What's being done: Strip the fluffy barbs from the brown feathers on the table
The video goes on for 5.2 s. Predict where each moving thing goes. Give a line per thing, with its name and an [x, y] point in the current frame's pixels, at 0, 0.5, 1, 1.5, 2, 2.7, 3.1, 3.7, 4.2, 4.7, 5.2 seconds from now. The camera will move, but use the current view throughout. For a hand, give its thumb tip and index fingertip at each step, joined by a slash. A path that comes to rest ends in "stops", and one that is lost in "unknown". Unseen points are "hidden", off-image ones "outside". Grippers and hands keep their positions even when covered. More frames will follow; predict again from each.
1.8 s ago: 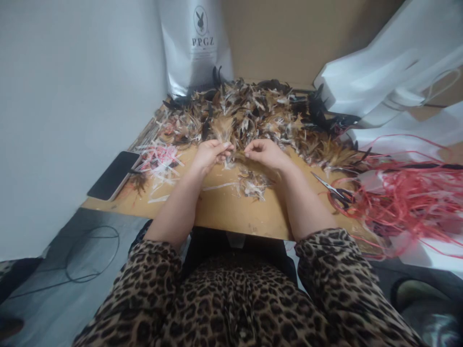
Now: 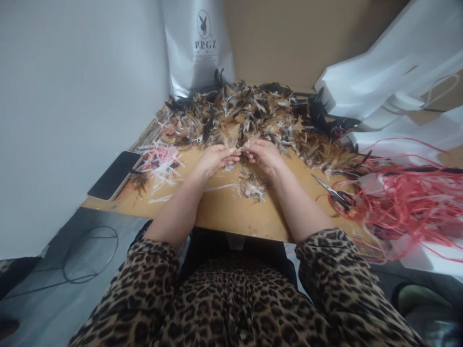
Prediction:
bunch of brown feathers: [233, 137] [235, 141] [240, 144] [229, 137] [233, 138] [233, 136] [238, 135] [241, 137] [215, 123] [216, 126] [222, 130]
left hand: [237, 150]/[237, 152] [237, 151]/[237, 154] [241, 156]/[240, 159] [235, 146]/[233, 151] [239, 151]/[238, 155] [239, 150]/[239, 153] [242, 150]/[239, 156] [241, 151]/[238, 158] [225, 135]/[226, 142] [226, 136]/[226, 142] [231, 142]/[231, 144]

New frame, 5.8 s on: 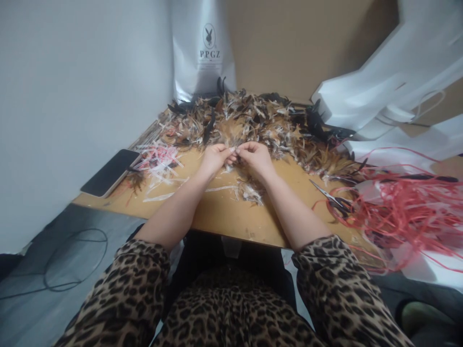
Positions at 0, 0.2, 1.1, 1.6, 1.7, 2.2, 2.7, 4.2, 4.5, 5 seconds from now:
bunch of brown feathers: [231, 136] [235, 135] [234, 138] [222, 129] [220, 129] [223, 130] [221, 130] [233, 138] [224, 131] [228, 135]
left hand: [237, 148]/[234, 154] [237, 148]/[235, 154] [237, 153]/[237, 156] [230, 142]/[229, 146] [228, 140]/[227, 143] [232, 143]/[230, 147] [229, 142]/[228, 145] [238, 151]/[236, 154] [230, 142]/[229, 143] [234, 146]/[234, 147]
right hand: [235, 150]/[238, 151] [235, 148]/[241, 154] [237, 146]/[244, 152] [235, 153]/[236, 155] [231, 163]/[230, 164] [235, 168]/[233, 171] [238, 168]/[236, 169] [239, 156]/[241, 157] [247, 137]/[248, 147] [239, 142]/[241, 145]

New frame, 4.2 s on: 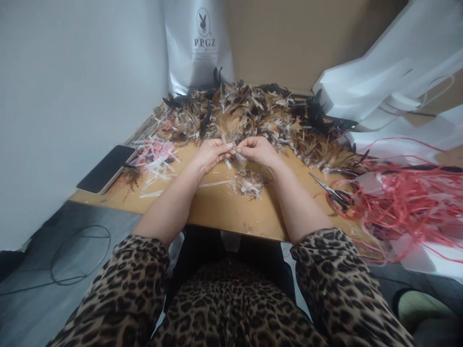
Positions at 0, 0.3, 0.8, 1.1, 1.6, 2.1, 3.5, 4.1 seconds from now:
bunch of brown feathers: [229, 131] [219, 123] [224, 127] [232, 131] [230, 129] [232, 130] [217, 123] [224, 128]
white tie strip: [216, 183] [216, 183] [216, 183] [216, 183] [216, 183] [216, 183] [218, 179] [235, 151]
left hand: [234, 144]/[233, 147] [226, 135]/[225, 137] [230, 139]/[230, 140] [234, 145]/[235, 147] [235, 142]/[232, 148] [237, 146]/[234, 151] [225, 133]/[225, 136] [229, 142]/[232, 142]
right hand: [235, 149]/[237, 150] [243, 129]/[245, 140] [235, 134]/[237, 138] [236, 139]/[244, 144] [233, 137]/[241, 143] [232, 139]/[237, 143] [229, 178]/[230, 180] [243, 149]/[248, 148]

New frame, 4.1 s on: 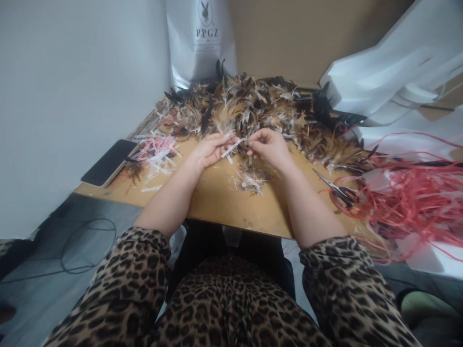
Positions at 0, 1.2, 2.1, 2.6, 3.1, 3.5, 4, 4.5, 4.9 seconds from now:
bunch of brown feathers: [225, 121] [235, 129] [248, 161] [242, 130] [245, 132] [247, 154] [248, 131] stops
white tie strip: [236, 145] [242, 142] [246, 155] [240, 143] [237, 145] [241, 153] [243, 143] [239, 145] [239, 146]
left hand: [231, 136]/[233, 136] [237, 143]/[236, 146] [251, 169]/[246, 171] [243, 141]/[241, 144] [240, 145]/[239, 147] [241, 160]/[240, 165] [245, 143]/[243, 146] [243, 144]/[240, 147] [243, 151]/[240, 154]
right hand: [245, 143]/[250, 142] [249, 139]/[247, 143] [245, 152]/[245, 153] [243, 142]/[244, 144] [240, 148]/[238, 152] [244, 151]/[244, 155] [245, 142]/[247, 144] [242, 146]/[241, 151] [242, 148]/[240, 151]

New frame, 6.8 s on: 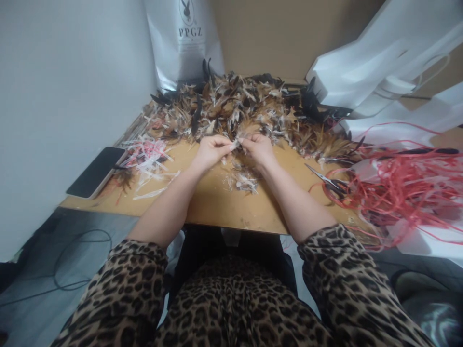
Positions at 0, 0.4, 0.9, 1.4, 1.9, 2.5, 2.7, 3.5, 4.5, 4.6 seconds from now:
bunch of brown feathers: [247, 134] [243, 147] [242, 145] [241, 155] [238, 156] stops
white tie strip: [237, 144] [236, 148] [235, 152] [233, 152] [232, 150] [230, 152] [230, 152] [230, 149] stops
left hand: [238, 147]/[234, 148] [234, 142]/[235, 146] [237, 153]/[235, 151] [239, 158]/[234, 155] [236, 152]/[231, 152] [232, 150]/[227, 149] [231, 152]/[227, 148] [230, 148]/[230, 146] stops
right hand: [237, 139]/[246, 147] [230, 147]/[243, 151] [235, 153]/[240, 152] [232, 147]/[236, 145] [232, 152]/[233, 147] [230, 151]/[233, 153] [230, 152]/[233, 153] [231, 149]/[230, 148] [234, 147]/[233, 147] [235, 144]/[236, 145]

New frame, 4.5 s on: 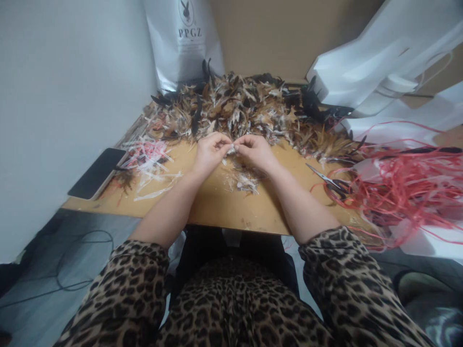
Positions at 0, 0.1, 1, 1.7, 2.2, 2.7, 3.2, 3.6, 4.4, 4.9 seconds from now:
bunch of brown feathers: [235, 155] [235, 155] [236, 153] [240, 152] [238, 152] [233, 142] [234, 132] [237, 127] [239, 132] [240, 134]
white tie strip: [232, 148] [233, 147] [235, 144] [240, 142] [241, 142] [230, 136] [230, 143] [234, 141] [238, 146] [241, 147]
left hand: [232, 146]/[230, 146] [231, 146]/[230, 146] [233, 143]/[231, 145] [234, 146]/[232, 149] [238, 143]/[233, 149] [229, 145]/[231, 144] [231, 141]/[229, 146] [236, 142]/[232, 144] [241, 146]/[230, 148] [242, 147]/[233, 147]
right hand: [234, 147]/[234, 147] [235, 145]/[236, 145] [240, 143]/[240, 143] [251, 140]/[249, 141] [249, 136]/[248, 136] [239, 142]/[238, 144] [237, 143]/[236, 144] [234, 136]/[239, 141] [239, 143]/[243, 145] [238, 145]/[244, 146]

